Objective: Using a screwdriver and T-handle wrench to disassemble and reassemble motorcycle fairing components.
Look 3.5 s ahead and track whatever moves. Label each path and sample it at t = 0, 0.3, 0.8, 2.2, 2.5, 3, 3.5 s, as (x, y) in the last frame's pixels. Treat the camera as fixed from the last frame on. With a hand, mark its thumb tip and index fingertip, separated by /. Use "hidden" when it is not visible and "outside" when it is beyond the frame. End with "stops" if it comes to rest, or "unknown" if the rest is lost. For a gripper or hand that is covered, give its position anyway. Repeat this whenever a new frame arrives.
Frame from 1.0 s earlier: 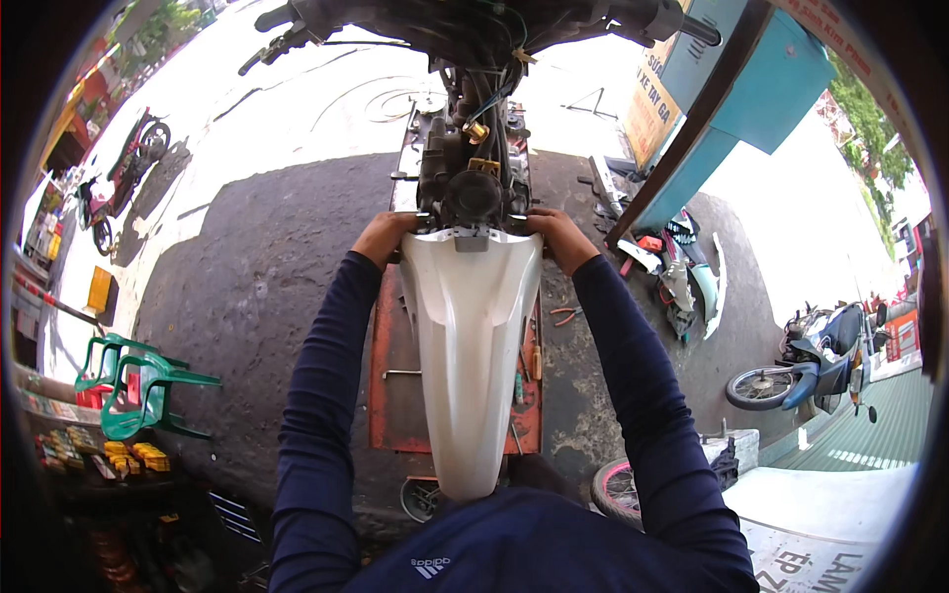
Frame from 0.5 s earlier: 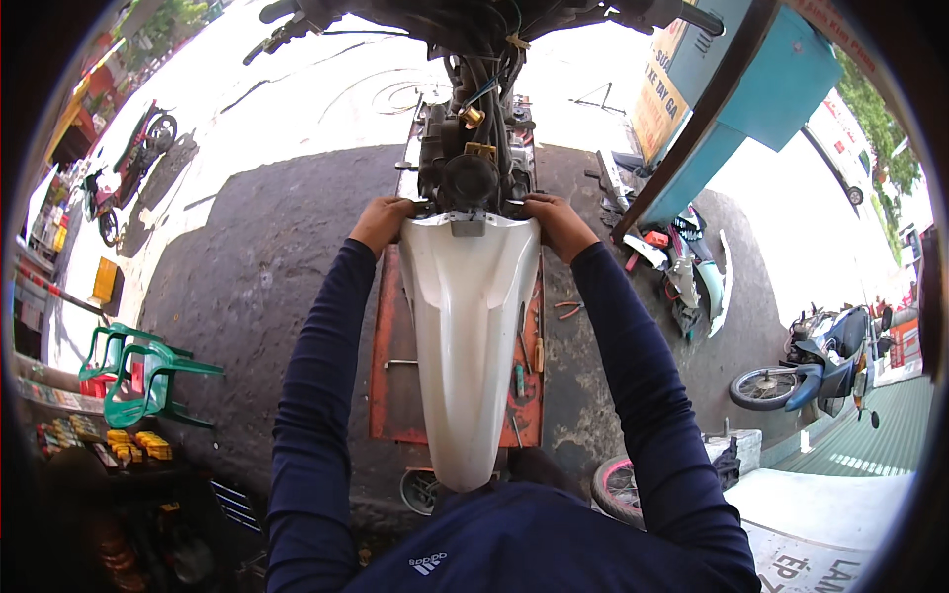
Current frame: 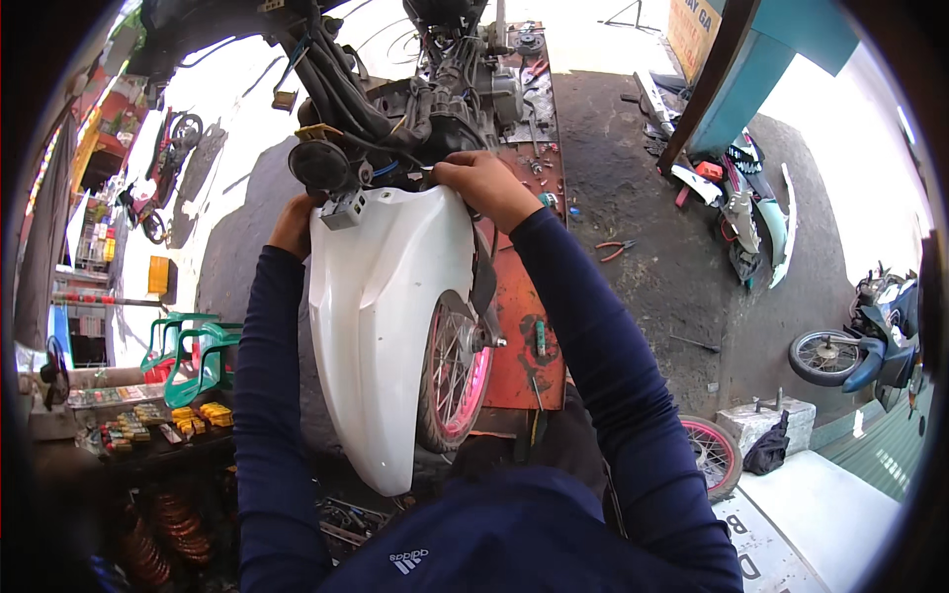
white front fender: (378, 319) (379, 299) (376, 304) (380, 295) stops
left hand: (327, 208)/(332, 198) (309, 200)/(313, 194) (302, 195)/(305, 193) (503, 463)/(500, 462) (615, 373)/(614, 371) (608, 377)/(601, 385) (595, 386)/(585, 391)
right hand: (436, 172)/(434, 181) (422, 176)/(429, 186) (423, 174)/(431, 188) (620, 357)/(626, 362) (706, 358)/(704, 367) (717, 388)/(716, 391) (712, 393)/(710, 394)

